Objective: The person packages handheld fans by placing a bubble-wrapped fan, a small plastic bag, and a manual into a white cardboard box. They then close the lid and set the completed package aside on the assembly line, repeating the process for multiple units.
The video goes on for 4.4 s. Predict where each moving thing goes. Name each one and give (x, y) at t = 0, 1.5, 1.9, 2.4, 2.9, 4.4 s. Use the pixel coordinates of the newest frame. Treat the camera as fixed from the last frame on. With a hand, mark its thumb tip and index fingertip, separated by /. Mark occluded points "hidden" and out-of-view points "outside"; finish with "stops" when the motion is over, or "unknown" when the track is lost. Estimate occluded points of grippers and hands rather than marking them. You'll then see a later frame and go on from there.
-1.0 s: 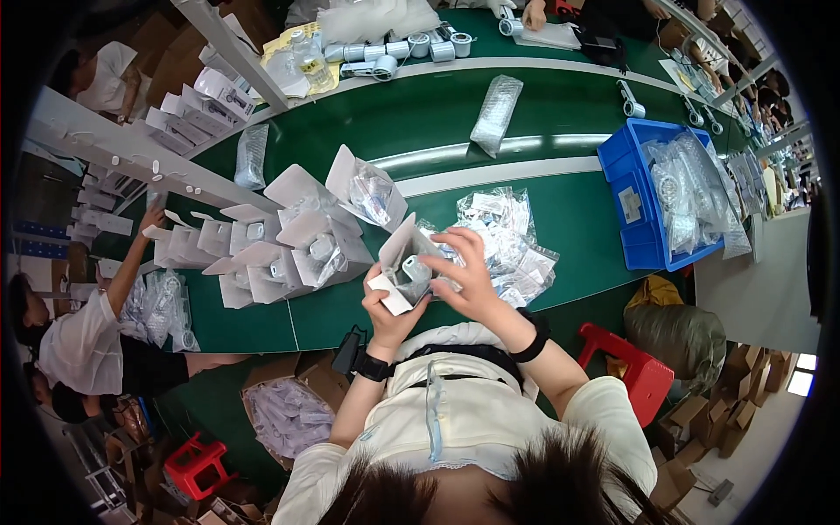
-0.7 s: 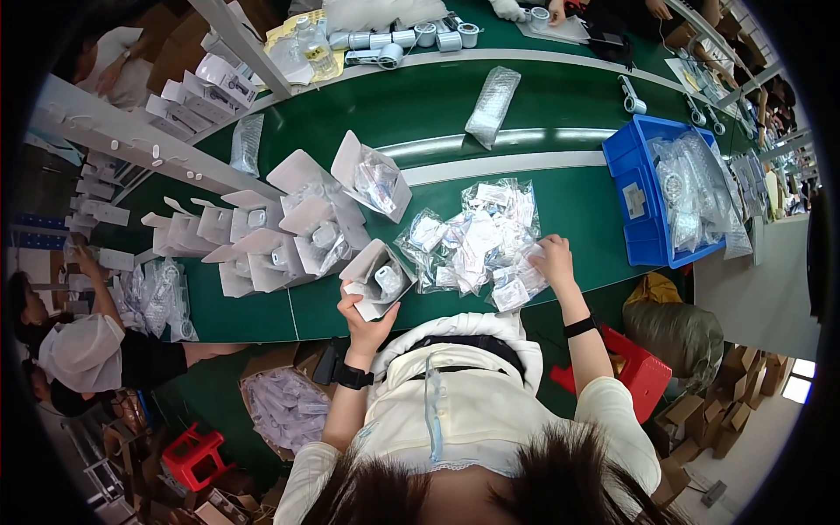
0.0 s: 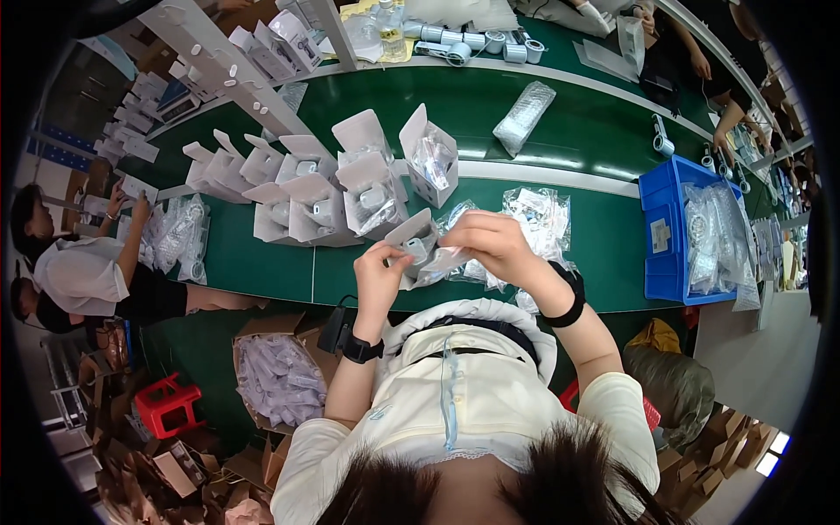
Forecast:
small plastic bag with manual: (444, 259) (408, 250) (401, 261) (416, 254) (418, 256) (425, 267)
left hand: (407, 260)/(402, 254) (415, 274)/(410, 257) (413, 292)/(397, 257) (429, 279)/(403, 250) (426, 276)/(420, 246) (419, 300)/(380, 256)
right hand: (457, 248)/(449, 237) (441, 275)/(434, 265) (426, 273)/(421, 265) (451, 266)/(445, 263) (452, 263)/(439, 259) (481, 277)/(476, 274)

